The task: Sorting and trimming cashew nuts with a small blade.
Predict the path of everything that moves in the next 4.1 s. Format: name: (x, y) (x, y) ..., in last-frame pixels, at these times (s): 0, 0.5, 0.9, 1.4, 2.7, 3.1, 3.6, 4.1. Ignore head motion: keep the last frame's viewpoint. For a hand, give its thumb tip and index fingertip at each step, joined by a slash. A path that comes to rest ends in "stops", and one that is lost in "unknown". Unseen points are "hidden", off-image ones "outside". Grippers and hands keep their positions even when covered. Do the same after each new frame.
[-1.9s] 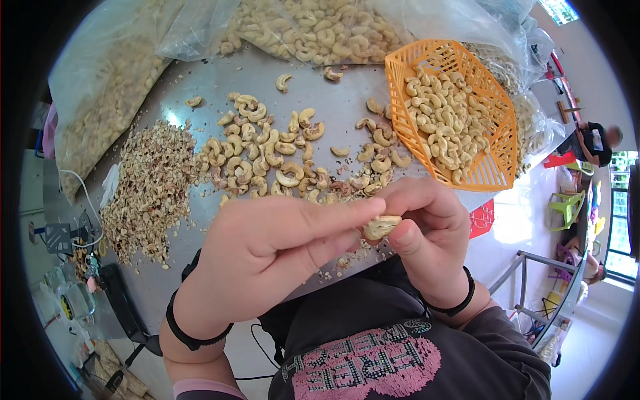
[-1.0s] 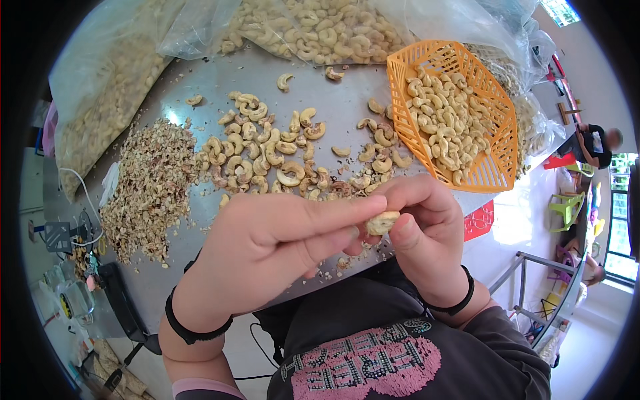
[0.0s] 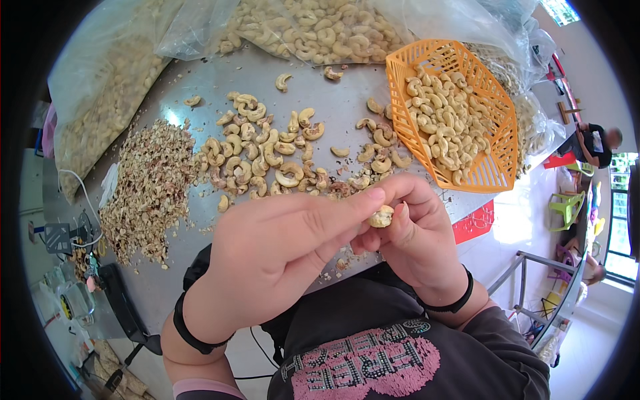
small trimming blade with wooden handle: (345, 220) (345, 216) (342, 214) (346, 226) hidden (291, 195) (285, 195) (263, 187)
left hand: (343, 234)/(373, 196) (342, 233)/(365, 188) (335, 231)/(360, 187) (331, 238)/(359, 198) (285, 193)/(294, 160) (300, 212)/(316, 181) (285, 214)/(296, 183) (275, 205)/(274, 182)
right hand: (401, 214)/(376, 201) (401, 211)/(377, 200) (390, 228)/(382, 206) (385, 231)/(379, 210) (381, 210)/(382, 185) (354, 236)/(339, 207) (362, 235)/(341, 243) (360, 246)/(345, 247)

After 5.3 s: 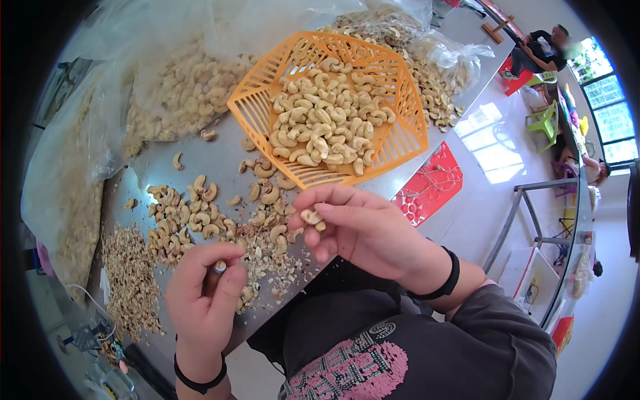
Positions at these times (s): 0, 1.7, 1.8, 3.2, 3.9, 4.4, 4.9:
small trimming blade with wooden handle: (217, 270) (206, 267) (204, 267) (153, 218) (174, 252) (182, 260) (193, 268)
pale cashew nut: (313, 218) (457, 118) (456, 113) hidden hidden hidden hidden
cashew nut with skin patches: hidden hidden hidden hidden hidden (189, 244) (209, 254)
left hand: (238, 268)/(233, 252) (220, 262)/(222, 255) (217, 261)/(219, 255) (163, 220)/(156, 213) (189, 256)/(179, 247) (192, 254)/(183, 242) (213, 275)/(203, 262)
right hand: (323, 204)/(297, 205) (466, 99)/(454, 94) (466, 95)/(455, 90) (337, 211)/(330, 202) (315, 227)/(307, 216) (307, 233)/(300, 226) (294, 256)/(284, 245)

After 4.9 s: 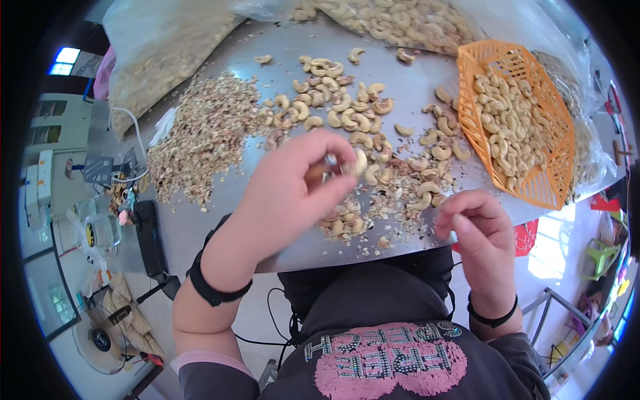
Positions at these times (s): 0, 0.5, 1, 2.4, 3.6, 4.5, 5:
small trimming blade with wooden handle: (326, 164) (368, 223) (391, 235) (389, 228) hidden hidden (395, 248)
cashew nut with skin patches: (358, 162) (400, 238) (425, 224) (423, 225) (422, 231) (417, 233) (427, 228)
left hand: (345, 185)/(346, 166) (393, 245)/(401, 225) (390, 245)/(410, 205) (387, 238)/(407, 194) (388, 246)/(405, 212) (387, 248)/(404, 216) (393, 261)/(416, 216)
right hand: (456, 223)/(451, 207) (426, 226)/(403, 225) (425, 242)/(428, 218) (417, 240)/(430, 218) (419, 239)/(435, 222) (417, 245)/(433, 225) (439, 232)/(435, 207)

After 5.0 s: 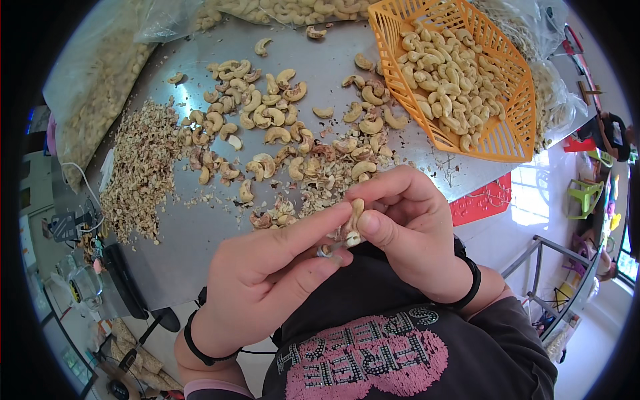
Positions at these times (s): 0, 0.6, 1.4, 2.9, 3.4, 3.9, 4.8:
small trimming blade with wooden handle: (324, 250) (320, 255) (313, 264) hidden (324, 258) (324, 251) (323, 240)
cashew nut with skin patches: (354, 221) (349, 209) (343, 242) (347, 240) (352, 225) (352, 225) (353, 211)
left hand: (326, 264)/(341, 210) (325, 257)/(344, 218) (324, 288)/(321, 192) (317, 256)/(345, 209) (326, 273)/(338, 205) (324, 256)/(343, 208) (318, 254)/(335, 201)
right hand: (369, 223)/(360, 194) (348, 249)/(345, 181) (348, 279)/(339, 210) (346, 267)/(349, 201) (356, 262)/(359, 191) (349, 258)/(361, 195) (358, 249)/(365, 185)

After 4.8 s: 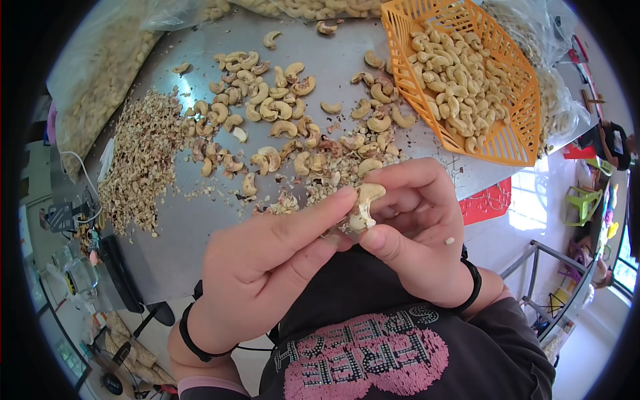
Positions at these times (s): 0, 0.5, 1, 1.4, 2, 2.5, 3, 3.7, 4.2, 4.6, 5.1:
small trimming blade with wooden handle: (331, 235) (327, 234) (324, 233) (321, 230) (318, 225) (328, 223) hidden hidden hidden (317, 226) (316, 224)
cashew nut with skin patches: (363, 207) (361, 210) (355, 213) (345, 207) (349, 197) (349, 203) (346, 200) (346, 207) (347, 213) (340, 212) (342, 221)
left hand: (325, 250)/(345, 196) (323, 241)/(349, 197) (326, 247)/(344, 185) (315, 227)/(339, 182) (323, 243)/(328, 180) (320, 237)/(344, 181) (313, 229)/(330, 174) (315, 228)/(332, 177) (314, 232)/(337, 182) (313, 243)/(326, 180) (302, 226)/(333, 189)
right hand: (366, 245)/(375, 181) (367, 243)/(369, 182) (366, 246)/(357, 183) (358, 238)/(354, 176) (375, 203)/(341, 170) (372, 206)/(340, 175) (372, 204)/(338, 178) (375, 210)/(336, 188) (377, 217)/(337, 193) (365, 226)/(337, 189) (365, 231)/(341, 194)

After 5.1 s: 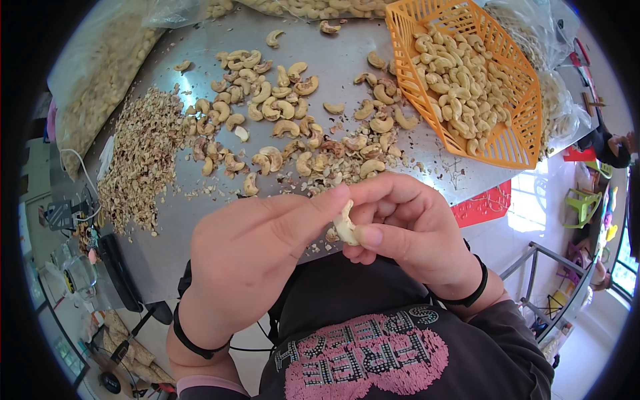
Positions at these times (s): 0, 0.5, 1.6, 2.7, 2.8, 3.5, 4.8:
cashew nut with skin patches: (345, 223) (353, 210) (350, 213) (332, 239) (332, 240) (316, 268) (178, 215)
left hand: (304, 227)/(336, 191) (323, 235)/(334, 190) (326, 249)/(337, 187) (297, 242)/(319, 206) (297, 242)/(316, 205) (302, 272)/(325, 236) (162, 217)/(166, 205)
right hand: (368, 234)/(344, 196) (355, 227)/(357, 196) (359, 239)/(369, 204) (346, 262)/(352, 242) (345, 263)/(352, 244) (326, 287)/(332, 270) (433, 191)/(431, 174)

